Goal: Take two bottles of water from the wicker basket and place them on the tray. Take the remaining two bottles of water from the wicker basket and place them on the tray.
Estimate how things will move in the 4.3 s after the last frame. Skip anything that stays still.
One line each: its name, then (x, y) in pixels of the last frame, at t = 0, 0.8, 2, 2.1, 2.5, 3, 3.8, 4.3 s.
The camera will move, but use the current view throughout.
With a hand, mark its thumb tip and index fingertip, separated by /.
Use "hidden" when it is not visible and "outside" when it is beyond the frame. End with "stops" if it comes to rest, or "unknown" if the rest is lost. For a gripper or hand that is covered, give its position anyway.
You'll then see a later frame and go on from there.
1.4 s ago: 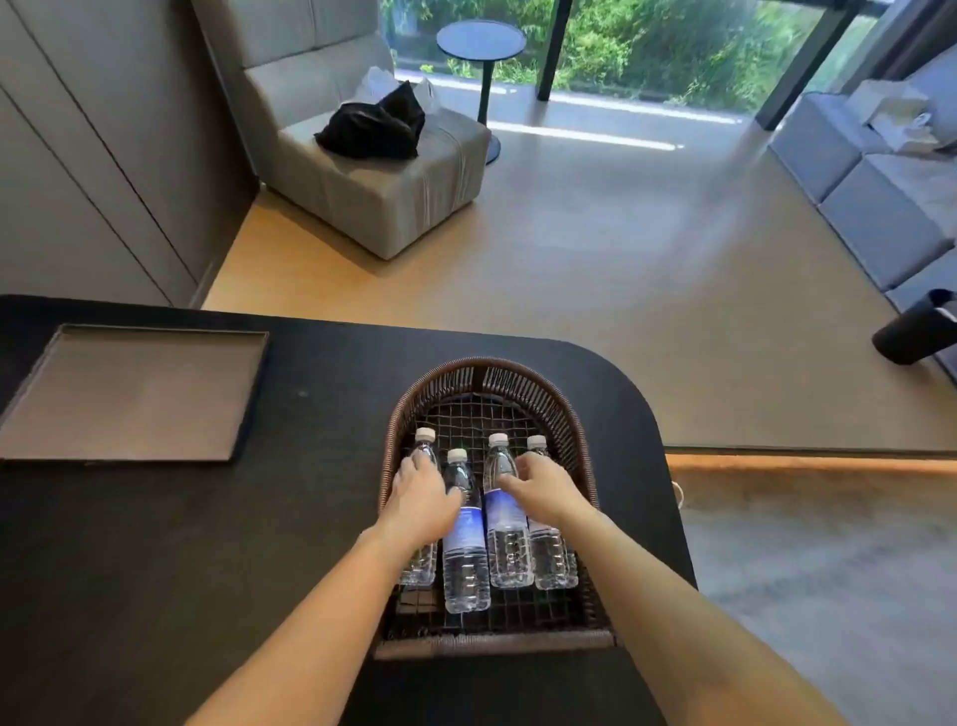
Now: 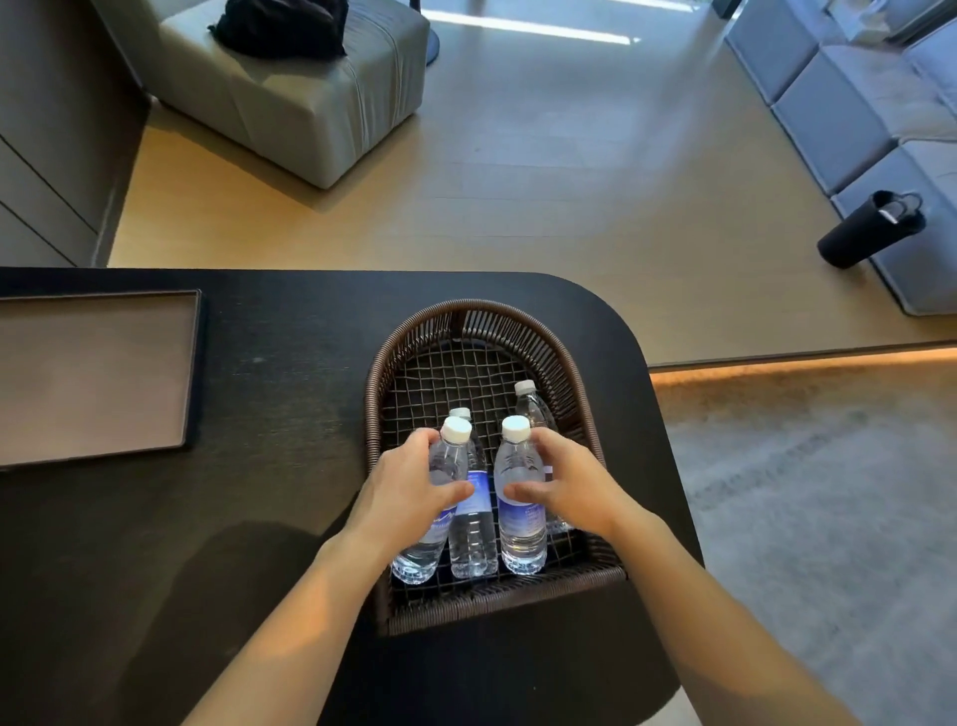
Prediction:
water bottle with blue label: (434, 501) (349, 583) outside outside outside outside outside outside
water bottle with blue label: (520, 498) (493, 549) outside outside outside outside outside outside
left hand: (472, 486)/(448, 440) (385, 613)/(337, 522) outside outside outside outside outside (75, 557)/(82, 533)
right hand: (504, 491)/(509, 445) (457, 613)/(514, 544) outside outside outside outside outside/(57, 330) (212, 540)/(232, 545)

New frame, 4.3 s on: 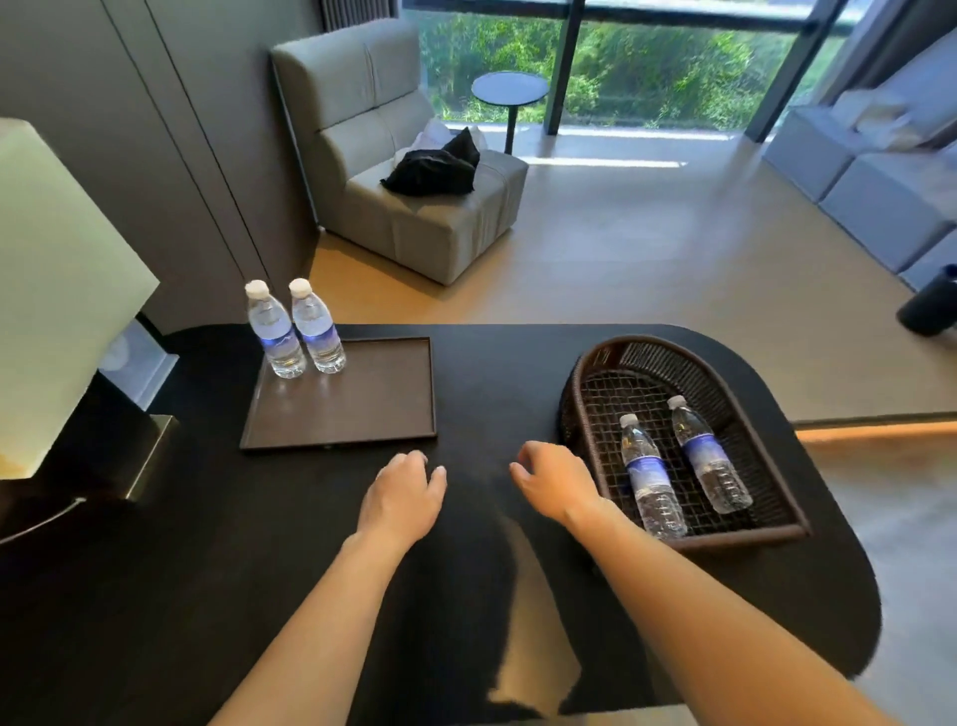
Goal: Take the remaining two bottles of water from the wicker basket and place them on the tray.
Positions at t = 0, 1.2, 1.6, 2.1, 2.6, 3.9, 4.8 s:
water bottle with blue label: (650, 479) (650, 479) (642, 480) (647, 480) (673, 448) (309, 428) (264, 368)
water bottle with blue label: (707, 455) (707, 455) (674, 467) (673, 465) (703, 452) (410, 417) (317, 370)
left hand: (440, 465)/(424, 461) (653, 436)/(631, 439) (654, 441)/(630, 444) (657, 442)/(637, 432) (699, 440)/(680, 413) (328, 422)/(298, 391) (280, 372)/(256, 346)
right hand: (513, 464)/(519, 472) (690, 438)/(701, 436) (661, 428)/(678, 429) (659, 433)/(669, 433) (700, 448)/(711, 420) (388, 422)/(407, 376) (288, 370)/(313, 337)

